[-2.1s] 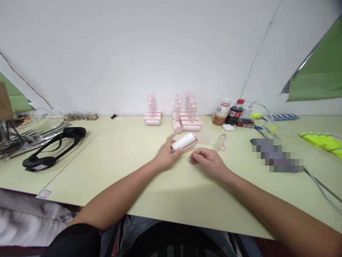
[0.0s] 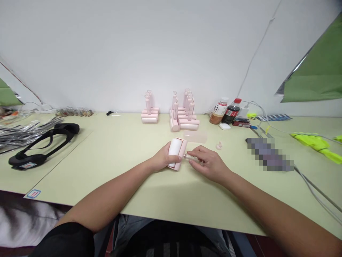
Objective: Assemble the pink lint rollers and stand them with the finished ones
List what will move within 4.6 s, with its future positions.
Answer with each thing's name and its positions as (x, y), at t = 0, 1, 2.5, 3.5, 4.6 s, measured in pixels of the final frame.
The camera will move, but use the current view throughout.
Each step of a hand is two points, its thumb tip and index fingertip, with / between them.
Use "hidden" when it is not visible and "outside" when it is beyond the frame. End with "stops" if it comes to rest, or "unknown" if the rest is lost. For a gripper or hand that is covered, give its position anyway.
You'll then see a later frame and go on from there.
pink lint roller head with white roll: (176, 153) (169, 145) (174, 152) (230, 119) (188, 141)
clear lint roller handle: (191, 157) (189, 145) (194, 155) (239, 132) (209, 146)
pink handle cap with loop: (219, 146) (206, 147) (214, 159) (249, 142) (228, 149)
translucent roller cover: (194, 137) (194, 137) (194, 137) (194, 137) (166, 133)
left hand: (184, 160)/(182, 147) (175, 146)/(171, 140) (181, 155)/(179, 148) (180, 145)/(180, 148) (164, 137)/(162, 134)
right hand: (191, 160)/(186, 155) (203, 144)/(203, 144) (210, 146)/(205, 152) (233, 127)/(237, 123) (207, 148)/(203, 142)

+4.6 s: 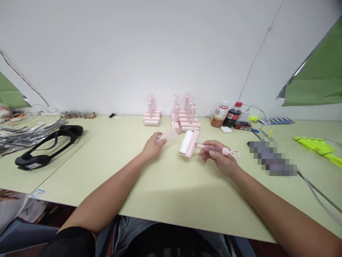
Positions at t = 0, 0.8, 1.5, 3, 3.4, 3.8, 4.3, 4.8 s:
pink lint roller head with white roll: (189, 143) (183, 145) (171, 146) hidden (150, 125) stops
clear lint roller handle: (209, 148) (205, 152) (185, 142) hidden (148, 112) stops
pink handle cap with loop: (229, 152) (224, 158) (197, 138) hidden (146, 104) stops
translucent roller cover: (168, 136) (179, 143) (170, 147) hidden hidden hidden (150, 127) (150, 127)
pink roller head frame: (176, 125) (176, 125) (176, 125) (176, 125) (177, 124) (175, 122) (199, 139) (197, 141)
clear roller handle with pink loop: (176, 111) (176, 111) (176, 111) (176, 111) (177, 111) (174, 108) (199, 122) (201, 127)
translucent roller cover: (176, 130) (176, 130) (176, 130) (176, 130) (176, 128) (173, 125) (194, 145) (197, 146)
white sticky paper roll: hidden hidden hidden hidden hidden (171, 126) (192, 145) (193, 147)
left hand: (165, 139)/(163, 136) (178, 146)/(178, 144) (170, 153)/(173, 139) (182, 107)/(178, 105) (182, 108)/(181, 106) (179, 103)/(178, 104) (206, 115)/(202, 119) (206, 107)/(200, 121)
right hand: (208, 151)/(204, 145) (203, 157)/(198, 148) (199, 159)/(192, 143) (194, 157)/(191, 150) (193, 161)/(188, 156) (192, 161)/(187, 156) (191, 157)/(189, 149) (193, 152)/(193, 145)

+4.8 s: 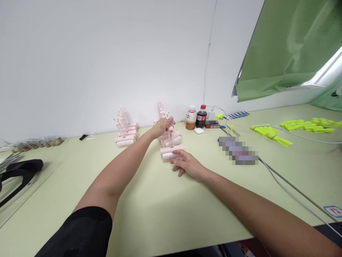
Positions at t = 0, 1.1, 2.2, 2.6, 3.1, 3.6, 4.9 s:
pink roller head frame: (172, 151) (171, 151) (161, 162) (164, 165) (161, 181) (155, 176) (138, 162)
clear roller handle with pink loop: (171, 137) (154, 143) (139, 161) (139, 176) (139, 197) (140, 195) (108, 187)
white sticky paper roll: (171, 156) (176, 156) (170, 162) (170, 166) (169, 182) (165, 178) (170, 171)
round pink roll end plug: hidden hidden hidden (167, 156) (161, 162) (154, 168) (160, 169)
left hand: (174, 116)/(173, 129) (167, 144)/(165, 145) (156, 160)/(159, 156) (166, 174)/(161, 172) (167, 192)/(162, 175) (158, 190)/(155, 170) (160, 170)/(164, 165)
right hand: (172, 161)/(172, 153) (173, 159)/(171, 158) (173, 166)/(168, 157) (169, 175)/(169, 168) (166, 195)/(166, 185) (164, 192)/(163, 183) (173, 180)/(170, 174)

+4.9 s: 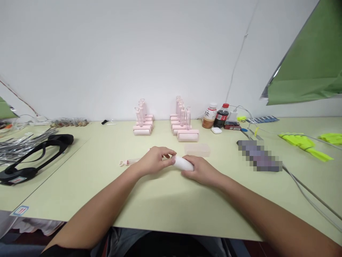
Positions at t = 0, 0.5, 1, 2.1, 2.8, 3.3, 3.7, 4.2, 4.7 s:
white sticky paper roll: (183, 163) (182, 166) (183, 163) (181, 156) (179, 155) (175, 147) (191, 155) (223, 137) (217, 141)
round pink roll end plug: (174, 159) (171, 166) (170, 160) (170, 165) (170, 165) (170, 165) (175, 163) (181, 161) (186, 160)
round pink roll end plug: hidden hidden hidden (191, 162) (188, 162) (192, 163) (195, 170) (195, 170) (202, 160)
left hand: (175, 160)/(178, 157) (170, 167)/(175, 162) (170, 164)/(175, 159) (171, 151)/(169, 156) (170, 149)/(168, 153) (166, 142)/(164, 149) (177, 149)/(176, 156) (210, 198)/(197, 170) (213, 182)/(199, 165)
right hand: (184, 172)/(182, 167) (186, 174)/(182, 169) (185, 172)/(182, 166) (189, 154)/(181, 154) (190, 160)/(182, 151) (191, 165)/(184, 157) (190, 161)/(191, 144) (217, 134)/(224, 127) (209, 139)/(216, 129)

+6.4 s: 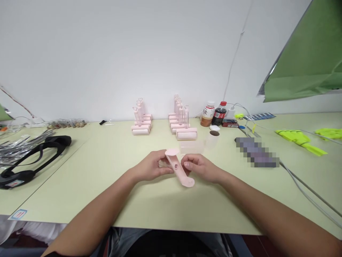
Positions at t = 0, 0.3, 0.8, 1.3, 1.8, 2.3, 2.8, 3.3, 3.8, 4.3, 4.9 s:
pink roller head frame: (178, 168) (184, 176) (178, 177) (180, 180) (189, 186) (183, 176) (175, 145) (174, 147) (176, 150) (178, 152) (191, 161)
clear roller handle with pink loop: (164, 163) hidden hidden hidden hidden (169, 175) (155, 154) (159, 156) (161, 158) (166, 160) (176, 167)
round pink roll end plug: (184, 159) (184, 159) (184, 159) (184, 159) (184, 159) (184, 159) (184, 159) (184, 159) (184, 159) (188, 169) hidden
left hand: (174, 171)/(175, 163) (179, 178)/(178, 171) (179, 184)/(180, 177) (179, 183)/(180, 178) (182, 186)/(180, 181) (177, 185)/(178, 179) (165, 159)/(162, 158) (166, 160)/(164, 159) (169, 162)/(167, 161) (171, 164)/(169, 164) (181, 173)/(177, 172)
right hand: (183, 163)/(184, 169) (181, 171)/(181, 182) (181, 178)/(185, 180) (181, 181)/(188, 180) (186, 189)/(190, 187) (183, 175)/(194, 177) (195, 159)/(189, 160) (196, 160)/(193, 162) (195, 162)/(192, 164) (190, 167)/(193, 170) (187, 169)/(185, 169)

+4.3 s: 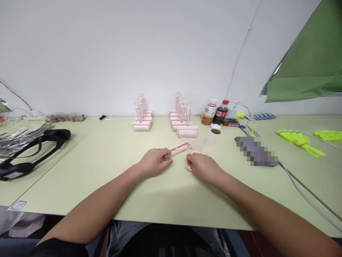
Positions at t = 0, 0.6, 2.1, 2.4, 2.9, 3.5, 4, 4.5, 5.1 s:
pink roller head frame: (179, 148) (191, 158) (190, 153) (190, 152) (191, 152) (190, 154) (193, 153) stops
clear roller handle with pink loop: (166, 156) (176, 164) (185, 163) (185, 162) (187, 166) (187, 167) (185, 162) stops
left hand: (171, 161)/(169, 161) (181, 170)/(176, 169) (183, 166)/(183, 166) (183, 163)/(181, 163) (183, 168)/(183, 168) (180, 169)/(182, 170) (181, 164)/(182, 164) (179, 164)/(179, 166) (183, 160)/(182, 160)
right hand: (190, 164)/(192, 167) (187, 166)/(184, 166) (201, 157)/(203, 164) (201, 158)/(202, 164) (204, 146)/(203, 149) (200, 152)/(201, 155) (199, 163)/(199, 152) (201, 161)/(199, 155) (202, 158)/(200, 153)

